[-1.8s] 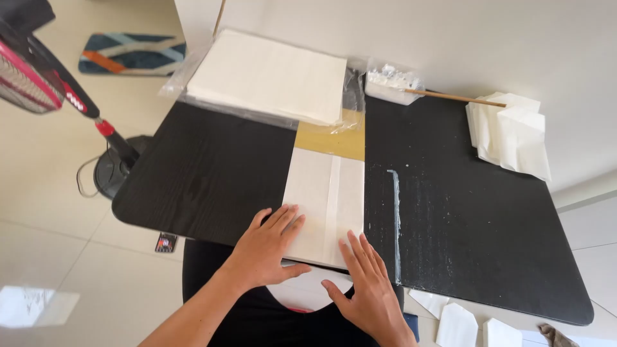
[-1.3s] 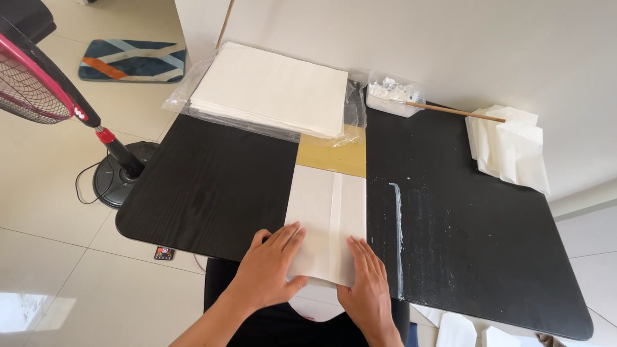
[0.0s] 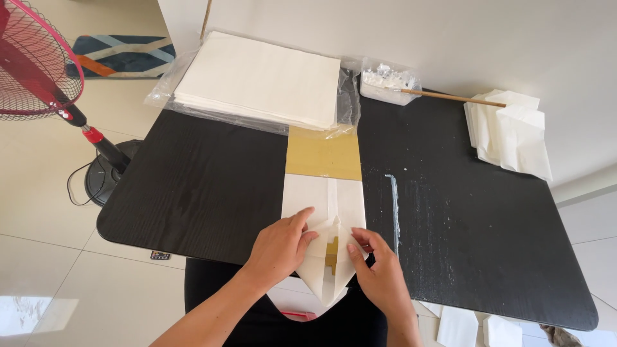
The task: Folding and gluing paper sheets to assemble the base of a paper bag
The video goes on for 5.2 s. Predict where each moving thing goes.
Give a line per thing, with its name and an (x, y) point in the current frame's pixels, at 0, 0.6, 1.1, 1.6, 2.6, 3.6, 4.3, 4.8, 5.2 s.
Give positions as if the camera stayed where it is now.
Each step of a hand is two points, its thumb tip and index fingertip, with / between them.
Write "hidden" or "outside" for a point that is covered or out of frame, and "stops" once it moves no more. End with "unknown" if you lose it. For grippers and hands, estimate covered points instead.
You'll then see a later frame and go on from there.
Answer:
white paper bag: (324, 234) (325, 232) (325, 234) (324, 234) (324, 230) (332, 224) (329, 198) stops
yellow cardboard template: (324, 155) (324, 155) (324, 155) (324, 155) (324, 155) (330, 149) (338, 136) (344, 138) (343, 135)
left hand: (314, 233)/(312, 210) (342, 234)/(336, 227) (318, 245)/(317, 222) (299, 237)/(316, 228) (313, 235)/(322, 215) (328, 271)/(322, 214) (321, 265)/(322, 192) (322, 267)/(323, 189) (315, 259)/(323, 189)
right hand: (351, 246)/(352, 231) (350, 259)/(349, 232) (361, 253)/(358, 233) (352, 249)/(347, 229) (338, 244)/(335, 220) (340, 274)/(337, 219) (313, 271)/(337, 200) (315, 270)/(339, 196) (309, 270)/(335, 195)

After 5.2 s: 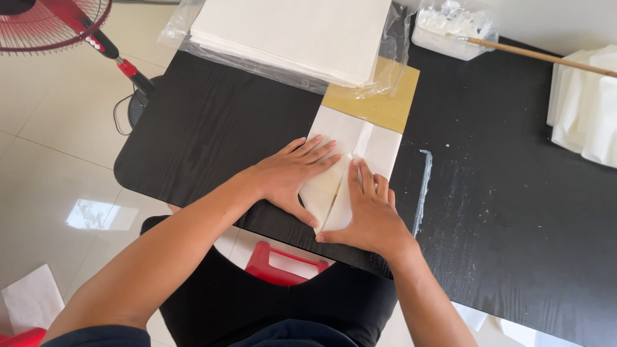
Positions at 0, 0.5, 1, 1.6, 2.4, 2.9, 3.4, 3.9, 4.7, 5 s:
white paper bag: (345, 166) (346, 166) (347, 165) (347, 165) (344, 170) (345, 173) (343, 175) (344, 174) (336, 185) (329, 206)
yellow cardboard template: (372, 97) (373, 98) (373, 98) (373, 98) (361, 93) (360, 92) (361, 93) (361, 93) (356, 100) (350, 120)
left hand: (317, 233)/(340, 157) (321, 226)/(339, 158) (322, 224)/(338, 158) (321, 228)/(339, 158) (328, 235)/(342, 163) (329, 237)/(344, 159) (328, 171)/(329, 171) (330, 181)/(333, 182) (311, 275)/(332, 204) (300, 259)/(318, 238)
right hand: (308, 242)/(353, 166) (309, 240)/(356, 170) (309, 240)/(355, 168) (308, 242)/(355, 168) (310, 248)/(352, 166) (326, 223)/(352, 164) (354, 182)/(356, 168) (351, 191)/(352, 184) (328, 264)/(330, 210) (332, 269)/(323, 238)

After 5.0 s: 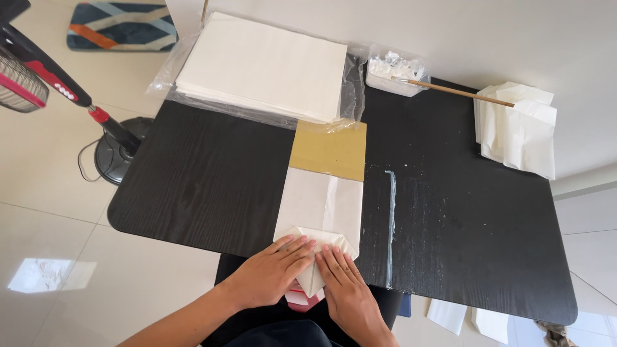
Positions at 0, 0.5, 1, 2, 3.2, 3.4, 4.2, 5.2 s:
white paper bag: (319, 226) (319, 231) (318, 234) (323, 233) (318, 224) (320, 220) (319, 212) (322, 207)
wooden glue brush: (458, 93) (458, 93) (458, 93) (458, 93) (458, 93) (458, 93) (458, 93) (481, 60)
left hand: (299, 276)/(312, 255) (301, 282)/(307, 278) (297, 280)/(306, 270) (304, 289)/(306, 245) (298, 267)/(306, 257) (303, 259)/(310, 238) (321, 235)/(301, 189) (313, 219)/(313, 199)
right hand: (328, 282)/(317, 255) (322, 288)/(319, 283) (326, 285)/(321, 281) (325, 287)/(336, 254) (329, 276)/(332, 276) (329, 270)/(332, 266) (319, 241)/(332, 229) (467, 62)/(460, 69)

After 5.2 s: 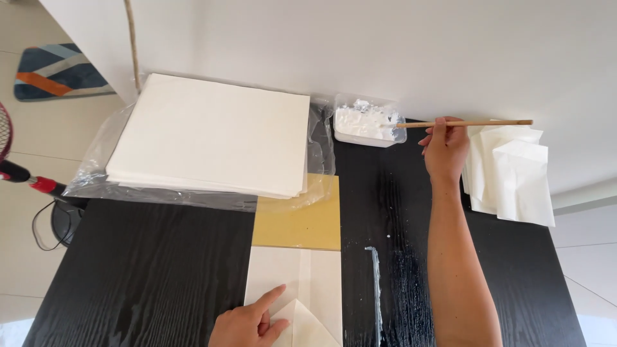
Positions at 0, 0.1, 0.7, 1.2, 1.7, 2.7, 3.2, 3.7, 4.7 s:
white paper bag: (294, 299) (295, 296) (295, 309) stops
wooden glue brush: (459, 123) (472, 121) (444, 269) outside outside outside outside outside outside
left hand: (283, 320)/(283, 287) (284, 318)/(285, 298) (275, 313)/(280, 305) (270, 314)/(278, 301) (270, 317)/(277, 309) (271, 316)/(278, 307) (273, 311)/(277, 310) stops
right hand: (443, 120)/(435, 125) (453, 116)/(446, 120) (449, 227)/(433, 231) (364, 324)/(372, 314) (345, 319)/(353, 312) (357, 312)/(364, 310) (349, 318)/(360, 316) (353, 320)/(364, 317) (357, 336)/(365, 332)

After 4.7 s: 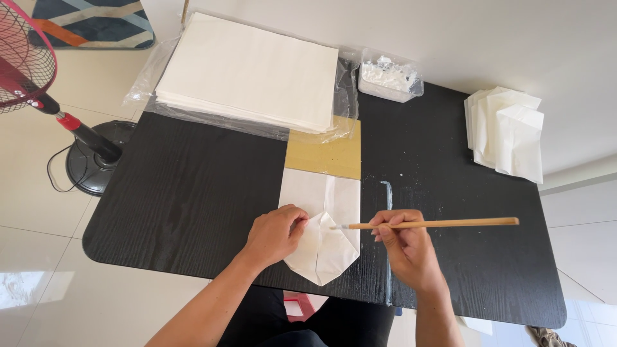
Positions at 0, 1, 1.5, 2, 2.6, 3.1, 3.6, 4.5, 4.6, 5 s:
wooden glue brush: (425, 224) (393, 243) (436, 256) (409, 255) (377, 286) (347, 281) (380, 282) (352, 280) (358, 281) (350, 277)
left hand: (304, 221)/(305, 224) (303, 243)/(305, 196) (302, 234)/(305, 195) stops
right hand: (384, 229)/(391, 225) (358, 238)/(368, 236) (392, 245)/(405, 245) (370, 245)/(382, 244) (340, 258)/(349, 260) (325, 266)/(334, 266) (355, 263)/(366, 268) (332, 263)/(340, 266) (335, 265)/(347, 268) (332, 263)/(340, 266)

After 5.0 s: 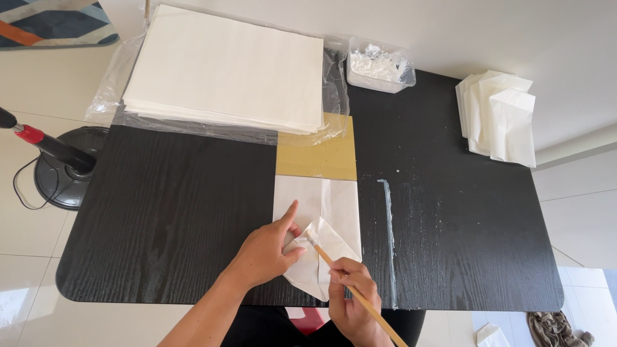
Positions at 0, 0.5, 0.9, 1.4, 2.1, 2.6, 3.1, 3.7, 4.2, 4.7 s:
wooden glue brush: (357, 292) (366, 285) (373, 285) (378, 283) (393, 287) (349, 290) (368, 291) (372, 285) (366, 288) (371, 278)
left hand: (302, 250)/(297, 202) (304, 251)/(287, 192) (304, 251)/(287, 191) (304, 250)/(286, 190) (304, 251)/(288, 192) (304, 251)/(292, 195) (304, 253)/(290, 193) (307, 256)/(293, 195) stops
right hand: (336, 278)/(345, 282) (346, 272)/(356, 275) (350, 267)/(360, 272) (361, 270)/(373, 277) (375, 272)/(384, 279) (338, 284)/(340, 284) (356, 286)/(365, 290) (356, 273)/(363, 277) (347, 274)/(355, 278) (358, 268)/(363, 271)

